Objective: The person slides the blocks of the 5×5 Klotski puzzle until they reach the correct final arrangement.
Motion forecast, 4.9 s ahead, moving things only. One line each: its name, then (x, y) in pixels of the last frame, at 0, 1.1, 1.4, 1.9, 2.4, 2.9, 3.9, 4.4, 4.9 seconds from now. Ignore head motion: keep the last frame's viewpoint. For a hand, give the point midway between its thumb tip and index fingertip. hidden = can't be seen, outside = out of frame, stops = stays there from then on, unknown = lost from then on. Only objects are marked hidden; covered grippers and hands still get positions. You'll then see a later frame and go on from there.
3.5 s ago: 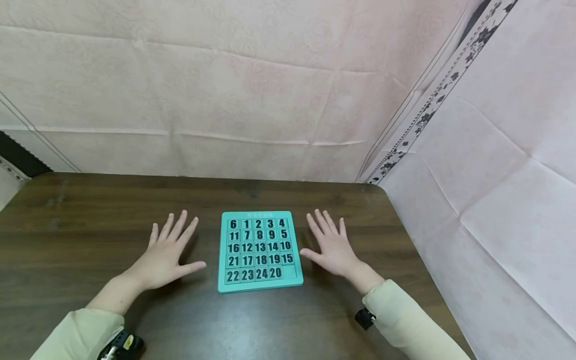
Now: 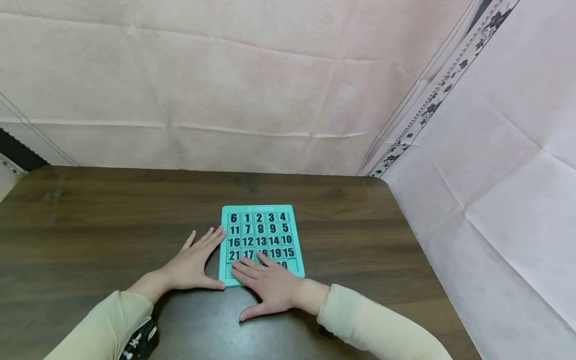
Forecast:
teal number 21 tile: (234, 255) (234, 255) (234, 255) (234, 255) (234, 265) stops
teal number 16 tile: (234, 242) (234, 242) (234, 242) (234, 242) (234, 251) stops
teal number 11 tile: (234, 230) (234, 230) (234, 230) (234, 234) (234, 239) stops
teal number 6 tile: (234, 217) (234, 217) (234, 217) (234, 217) (234, 217) (234, 217) (235, 219) (235, 223) (235, 229)
right hand: (233, 292) (238, 255) (234, 246) unknown

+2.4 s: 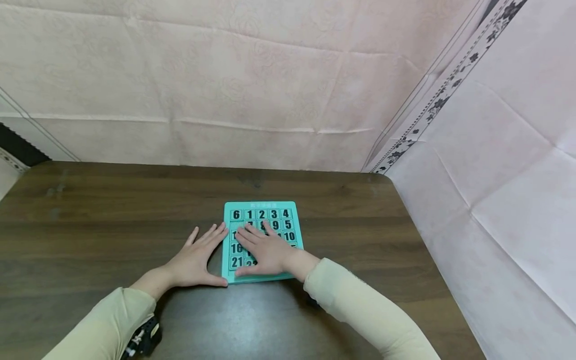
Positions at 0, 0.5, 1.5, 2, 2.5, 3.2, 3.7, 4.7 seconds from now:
teal number 6 tile: (237, 214) (237, 214) (237, 216) (237, 221) (237, 226) stops
teal number 1 tile: (250, 214) (250, 214) (250, 214) (250, 214) (250, 214) (250, 214) (239, 215) (238, 214)
teal number 2 tile: (262, 214) (262, 214) (262, 214) (262, 214) (262, 214) (262, 214) (250, 214) (250, 214)
right hand: (232, 253) (233, 256) (231, 229) unknown

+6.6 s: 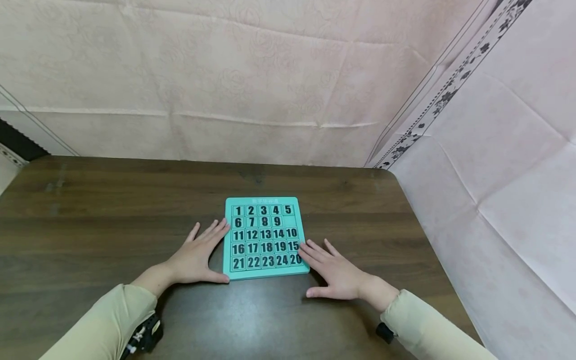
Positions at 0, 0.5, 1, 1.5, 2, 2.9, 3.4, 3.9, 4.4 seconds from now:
teal number 20 tile: (296, 259) (296, 258) (295, 256) hidden hidden (293, 245) stops
teal number 10 tile: (292, 232) (292, 232) (291, 230) hidden hidden (290, 220) stops
teal number 15 tile: (293, 245) (293, 245) (293, 242) hidden hidden (292, 233) stops

